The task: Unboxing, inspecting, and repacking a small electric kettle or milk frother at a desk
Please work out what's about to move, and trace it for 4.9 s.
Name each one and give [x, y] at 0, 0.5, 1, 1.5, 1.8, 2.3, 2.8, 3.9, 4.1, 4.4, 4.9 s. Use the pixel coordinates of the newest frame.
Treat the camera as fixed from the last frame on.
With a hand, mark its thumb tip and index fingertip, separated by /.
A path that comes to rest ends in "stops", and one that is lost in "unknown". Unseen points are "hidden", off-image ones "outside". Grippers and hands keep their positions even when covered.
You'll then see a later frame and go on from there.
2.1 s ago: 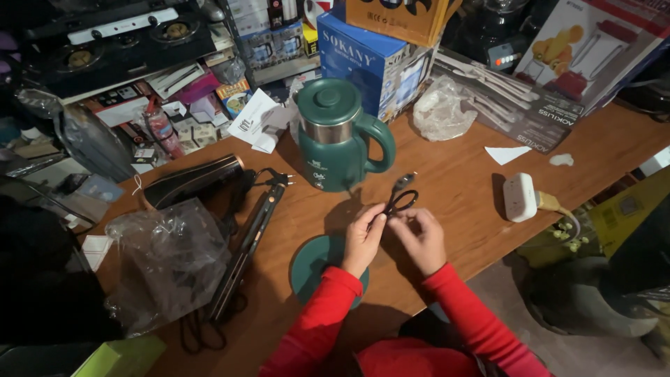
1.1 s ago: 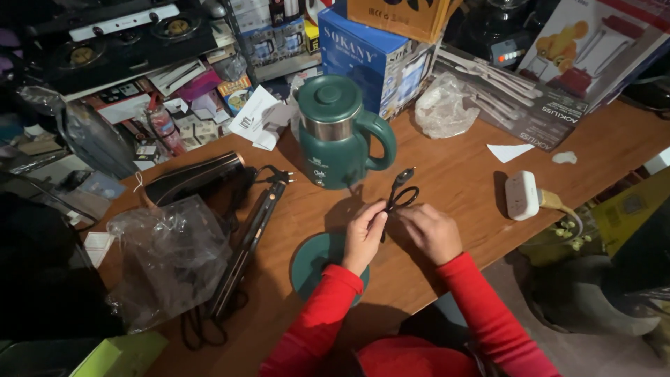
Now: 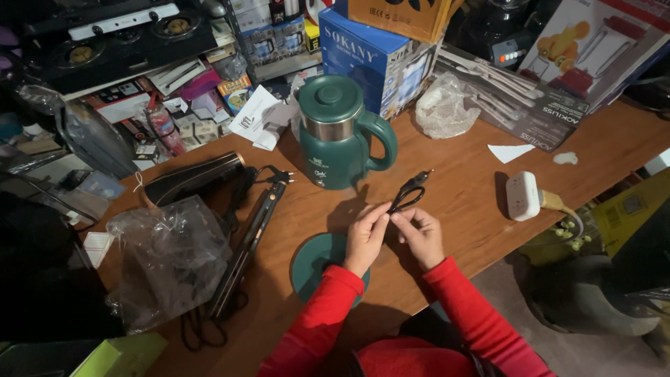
black power cord with plug: [404, 199] [433, 215] [417, 217] [402, 204] [402, 204] [402, 204] [402, 204] [402, 204] [402, 204] hidden hidden
round green kettle base: [319, 265] [319, 265] [345, 273] [350, 252] [337, 246] [321, 231] stops
orange cardboard kettle box: [400, 17] [400, 17] [400, 17] [400, 17] [400, 17] [400, 17] outside [579, 178] [514, 221] [447, 227] [478, 224]
left hand: [386, 214]/[391, 202] [398, 231]/[403, 206] [362, 315]/[315, 255] [362, 288]/[322, 238] [345, 280]/[310, 233] [346, 260]/[345, 242] [356, 247]/[359, 243] [378, 268]/[369, 238] [376, 295]/[371, 234] [459, 322]/[441, 276] [459, 321]/[428, 271]
right hand: [391, 215]/[394, 221] [404, 219]/[404, 218] [412, 212]/[413, 216] [425, 216]/[432, 212] [411, 214]/[416, 204] [437, 97]/[455, 66] outside [642, 285]/[635, 286] [554, 323]/[546, 320] [487, 324]/[481, 325] [563, 338]/[560, 281]

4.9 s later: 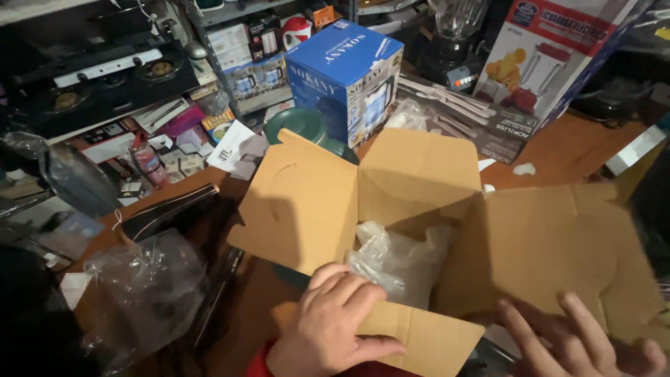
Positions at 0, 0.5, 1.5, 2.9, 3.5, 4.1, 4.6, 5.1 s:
green electric kettle: [293, 126] [293, 126] [293, 126] [293, 126] [293, 126] [293, 126] [284, 182] [266, 162]
orange cardboard kettle box: [414, 251] [404, 252] [433, 227] [454, 232] [444, 225] [383, 254] stops
translucent plastic wrapping bag: [398, 262] [398, 262] [402, 261] [242, 333] [274, 349] [243, 361] [232, 357] [241, 353]
left hand: [409, 348]/[380, 299] [404, 347]/[375, 321] [374, 260]/[379, 229] outside/[56, 353] [226, 336]/[237, 313] outside/[200, 357] outside/[183, 371] outside/[170, 357]
right hand: [510, 357]/[505, 299] [509, 354]/[483, 306] [408, 320]/[415, 298] [435, 318]/[424, 302] [410, 313]/[430, 257] [303, 199]/[259, 124] [258, 178]/[265, 107] [240, 161]/[241, 89]

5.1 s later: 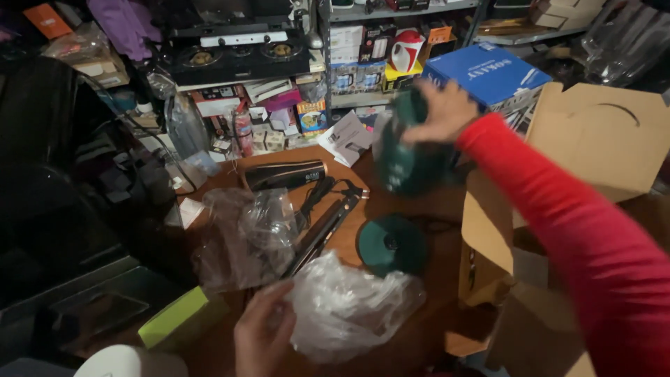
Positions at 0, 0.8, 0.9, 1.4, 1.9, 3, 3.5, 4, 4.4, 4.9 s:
green electric kettle: [414, 149] [444, 214] [444, 219] [482, 188] [452, 211] [398, 308] [366, 297] [342, 310] [338, 311] [366, 302]
translucent plastic wrapping bag: [351, 307] [280, 189] [292, 183] [340, 136] [334, 253] [340, 275] [335, 269] [361, 278] [395, 315] [417, 311]
left hand: [288, 307]/[291, 287] [278, 197]/[243, 128] [279, 195]/[264, 115] [401, 223]/[439, 197] [404, 313]/[380, 256] [414, 355]/[379, 270] [391, 339]/[344, 301] [346, 345]/[291, 313] [356, 350]/[311, 323] [342, 331]/[327, 298]
right hand: [398, 141]/[412, 80] [552, 280]/[570, 108] [541, 283]/[568, 125] [555, 237]/[623, 110] [548, 277]/[613, 150] [387, 362]/[401, 266] [417, 333]/[434, 256] [430, 307]/[424, 293] [459, 302]/[457, 328] [503, 293]/[479, 309]

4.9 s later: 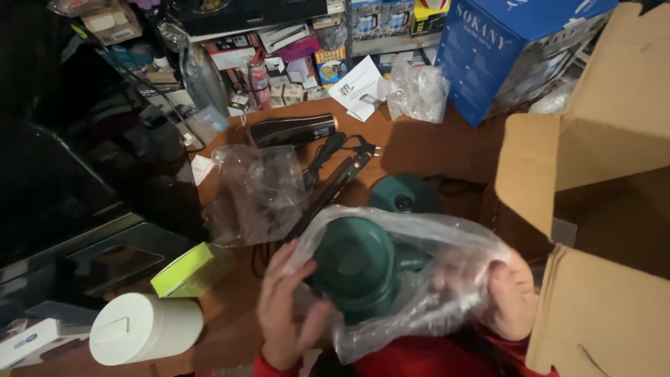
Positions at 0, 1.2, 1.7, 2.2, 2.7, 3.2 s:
green electric kettle: [358, 267] [382, 265] [381, 271] [361, 271] [365, 276] [350, 271]
translucent plastic wrapping bag: [403, 283] [379, 260] [378, 261] [360, 260] [362, 265] [348, 260]
left hand: [326, 297]/[312, 264] [379, 256]/[371, 263] [382, 251]/[368, 258] [367, 305]/[372, 261] [360, 270]/[364, 267] [356, 268]/[338, 192]
right hand: [499, 271]/[470, 286] outside/[364, 334] [383, 307]/[387, 312] [374, 247]/[387, 233] [372, 232]/[357, 209] [369, 302]/[359, 276]

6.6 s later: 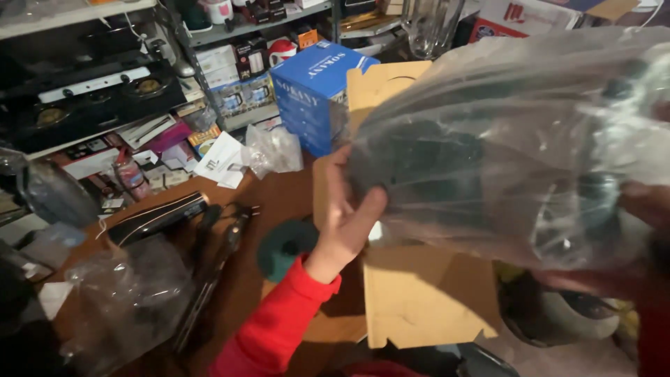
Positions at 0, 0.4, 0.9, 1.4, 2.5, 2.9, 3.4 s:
green electric kettle: [502, 162] [479, 178] [428, 186] [398, 204] [397, 216] [397, 215] [402, 213]
orange cardboard kettle box: [419, 262] [419, 262] [412, 227] [410, 206] [413, 204] [411, 207] [420, 221]
translucent plastic wrapping bag: [523, 152] [494, 172] [419, 183] [393, 199] [395, 210] [395, 210] [400, 206]
left hand: [376, 190]/[357, 150] [384, 235]/[350, 174] [390, 262]/[364, 234] [396, 266]/[365, 268] [401, 279]/[377, 272] [402, 277]/[374, 265] [429, 279]/[408, 224]
right hand: [630, 210]/[632, 189] [526, 269]/[550, 191] [447, 234]/[442, 187] [404, 242]/[391, 197] [413, 255]/[370, 194] [416, 250]/[375, 192] [419, 258]/[401, 167]

